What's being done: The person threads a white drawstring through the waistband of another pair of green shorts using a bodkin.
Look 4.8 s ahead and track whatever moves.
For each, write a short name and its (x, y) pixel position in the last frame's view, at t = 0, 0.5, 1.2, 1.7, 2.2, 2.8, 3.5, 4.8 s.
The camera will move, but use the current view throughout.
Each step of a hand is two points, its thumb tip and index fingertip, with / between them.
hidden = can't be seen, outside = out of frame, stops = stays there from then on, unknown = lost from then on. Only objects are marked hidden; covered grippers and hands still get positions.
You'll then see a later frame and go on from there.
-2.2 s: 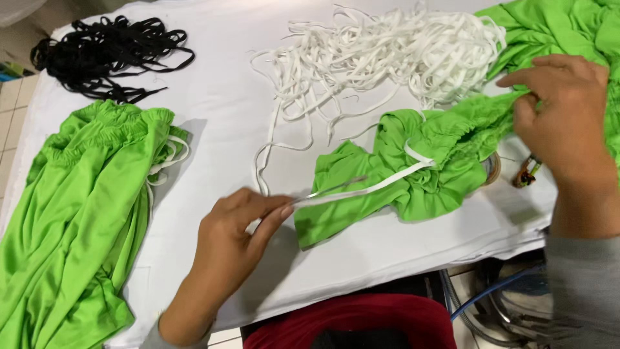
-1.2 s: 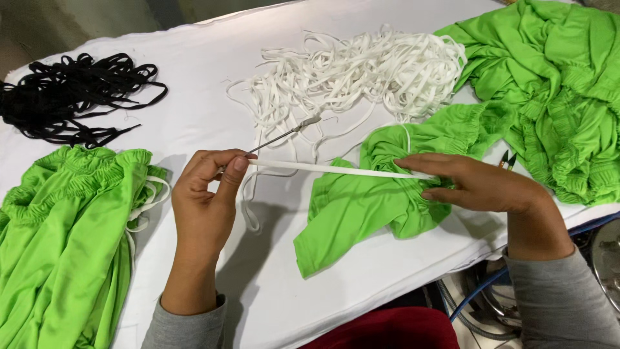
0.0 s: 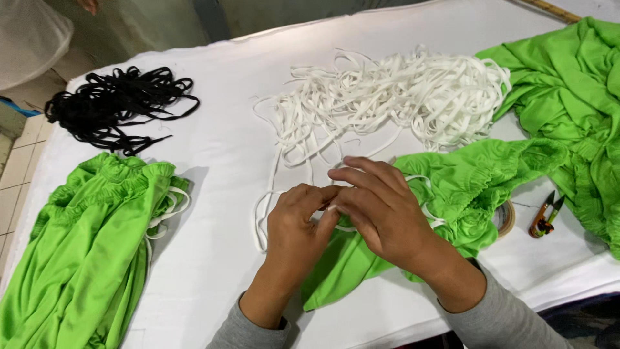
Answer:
white drawstring: (347, 228) (358, 223) (357, 231) (385, 234) (388, 238) (397, 235) (416, 206) (420, 204)
metal bodkin: (327, 170) (334, 191) (356, 243) (338, 226) (355, 202) (369, 206) (380, 211) (382, 220)
thread snips: (545, 215) (545, 215) (545, 215) (543, 216) (541, 217) (513, 242) (421, 262) (415, 261)
left hand: (342, 206)/(340, 197) (334, 197)/(335, 195) (350, 201)/(349, 207) (346, 208)/(344, 214) (353, 215)/(352, 221) (365, 221)/(364, 226) (372, 227)/(371, 229) (377, 233)/(380, 239)
right hand: (337, 210)/(333, 203) (358, 190)/(356, 187) (345, 191)/(344, 186) (521, 187)/(521, 189) (525, 237)/(534, 218) (502, 269)/(498, 217) (413, 247)/(392, 235) (409, 248)/(396, 243)

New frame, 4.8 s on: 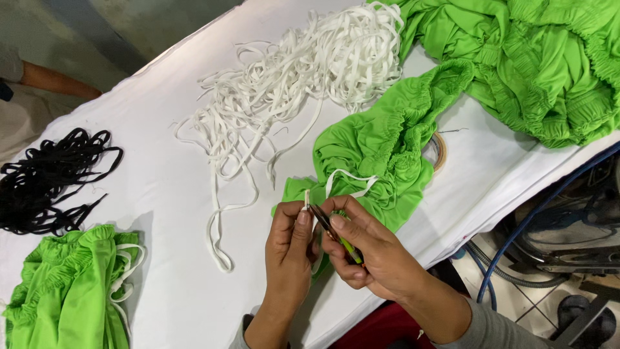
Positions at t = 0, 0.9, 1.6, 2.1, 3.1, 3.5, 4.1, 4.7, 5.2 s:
white drawstring: (337, 174) (338, 175) (335, 180) (333, 183) (328, 199) (336, 184) (335, 183) (316, 228) (330, 190)
metal bodkin: (308, 204) (317, 203) (336, 217) (293, 202) (287, 202) (285, 202) (287, 200) (291, 213) (291, 215)
thread snips: (335, 235) (335, 234) (344, 225) (324, 244) (435, 122) (304, 233) (298, 230) (332, 208) (307, 209)
left hand: (306, 218)/(312, 222) (308, 222)/(317, 223) (318, 229)/(325, 233) (289, 216)/(302, 217) (310, 231)/(319, 235) (282, 218)/(294, 210) (282, 222)/(292, 215) (288, 230)/(298, 224) (284, 223)/(289, 212)
right hand: (334, 222)/(325, 221) (334, 220)/(337, 229) (350, 236)/(358, 225) (326, 229)/(311, 218) (457, 111)/(454, 131) (311, 216)/(294, 205) (309, 215)/(294, 200) (339, 192)/(323, 187) (292, 228)/(298, 224)

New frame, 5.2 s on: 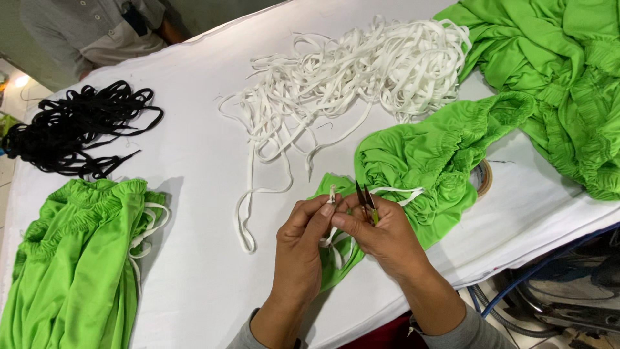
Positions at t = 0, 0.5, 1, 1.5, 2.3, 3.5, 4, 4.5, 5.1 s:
white drawstring: (383, 192) (381, 196) (377, 198) (368, 199) (341, 212) (338, 201) (338, 205) (336, 215) (333, 219)
metal bodkin: (335, 208) (326, 207) (319, 203) (321, 215) (329, 172) (323, 165) stops
thread snips: (367, 205) (344, 218) (347, 206) (345, 221) (331, 135) (347, 131) (367, 285) (383, 169) (356, 141)
small scrap of masking tape: (331, 193) (319, 194) (309, 192) (293, 191) (305, 187) hidden hidden (302, 290) (302, 290)
left hand: (329, 214)/(335, 205) (313, 208)/(316, 203) (299, 198)/(301, 196) (283, 197)/(286, 196) (298, 203)/(305, 199) (300, 206)/(314, 218) (286, 199)/(295, 197) (251, 189)/(263, 187) (293, 203)/(302, 200)
right hand: (335, 222)/(340, 219) (330, 223)/(331, 218) (334, 217)/(329, 218) (325, 230)/(329, 235) (319, 145)/(322, 152) (340, 144)/(341, 157) (337, 312)/(314, 279) (352, 169)/(348, 141) (345, 216)/(345, 211)

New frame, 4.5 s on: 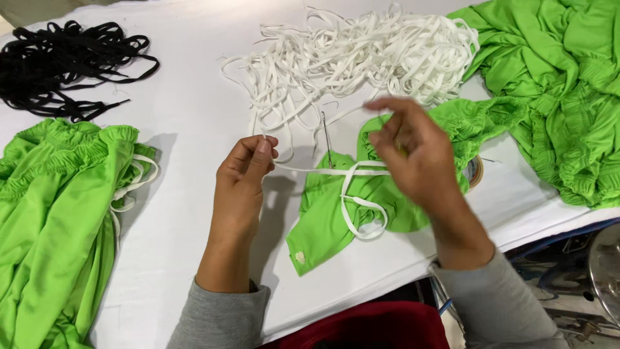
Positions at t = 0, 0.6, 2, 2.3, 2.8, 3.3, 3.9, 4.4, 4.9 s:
white drawstring: (347, 184) (346, 190) (320, 225) (342, 188) (342, 202) (362, 188) (357, 189) (360, 189) (365, 189)
thread snips: (399, 145) (363, 122) stops
left hand: (265, 146)/(275, 148) (307, 166)/(315, 165) (332, 182)/(346, 192) (348, 184)/(356, 196) (356, 177)/(390, 193) (354, 195)/(367, 216) (386, 186)/(374, 176) (378, 199)/(373, 179) (382, 185)/(372, 171)
right hand: (372, 140)/(373, 110) (352, 189)/(353, 185) (343, 207)/(350, 173) (351, 194)/(348, 177) (365, 284)/(365, 271) (409, 212)/(402, 207) (390, 183)/(379, 189) (392, 192)/(390, 181) (394, 197)/(394, 194)

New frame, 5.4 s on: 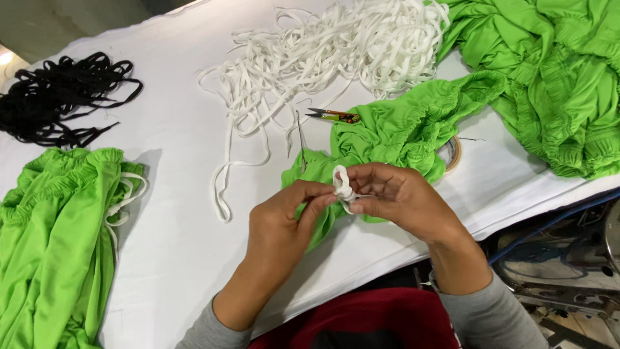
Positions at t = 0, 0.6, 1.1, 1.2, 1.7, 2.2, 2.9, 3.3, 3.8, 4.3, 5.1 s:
green shorts: (397, 141) (397, 141) (397, 141) (397, 141) (397, 141) (392, 160) (387, 132) (329, 182) outside outside outside
white drawstring: (343, 189) (346, 200) (346, 200) (346, 200) (346, 200) (346, 200) (290, 157) (261, 195) (26, 237) outside (62, 213)
left hand: (334, 203)/(333, 197) (243, 229)/(248, 220) (262, 289)/(265, 273) (260, 286)/(264, 271) (314, 168)/(312, 159) (358, 164)/(358, 143) (329, 117)/(330, 84) (287, 184)/(271, 157) unknown
right hand: (349, 215)/(344, 182) (305, 256)/(294, 258) (414, 281)/(401, 271) (484, 282)/(454, 283) (489, 280)/(502, 296) (484, 223)/(482, 201) (519, 66)/(521, 35) (347, 97)/(289, 87) outside outside (60, 204)/(28, 182)

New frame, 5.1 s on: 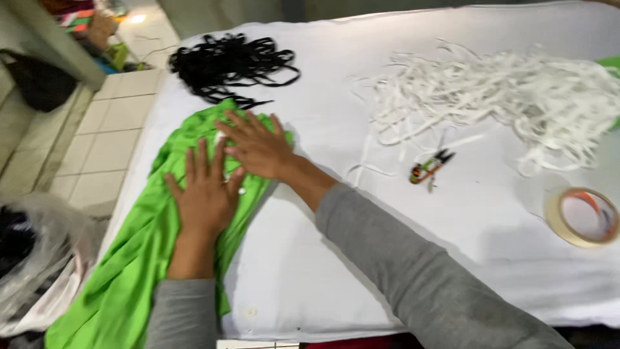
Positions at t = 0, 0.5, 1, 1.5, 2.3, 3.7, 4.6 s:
green shorts: (160, 218) (223, 178) (212, 180) stops
white drawstring: (225, 160) (224, 164) (220, 181) stops
white drawstring: (360, 170) (360, 170) (402, 152) (405, 136) (364, 149) (378, 188) (345, 194)
left hand: (244, 173)/(222, 145) (249, 175)/(221, 143) (424, 161)/(425, 146) (390, 154)/(389, 150) (358, 145)/(357, 140) (414, 165)/(416, 174) (354, 136)/(360, 137)
right hand: (229, 152)/(214, 127) (473, 171)/(466, 167) (475, 180)/(469, 176) (425, 110)/(420, 106) (382, 119)/(378, 116) (411, 198)/(418, 129) (436, 249)/(416, 258)

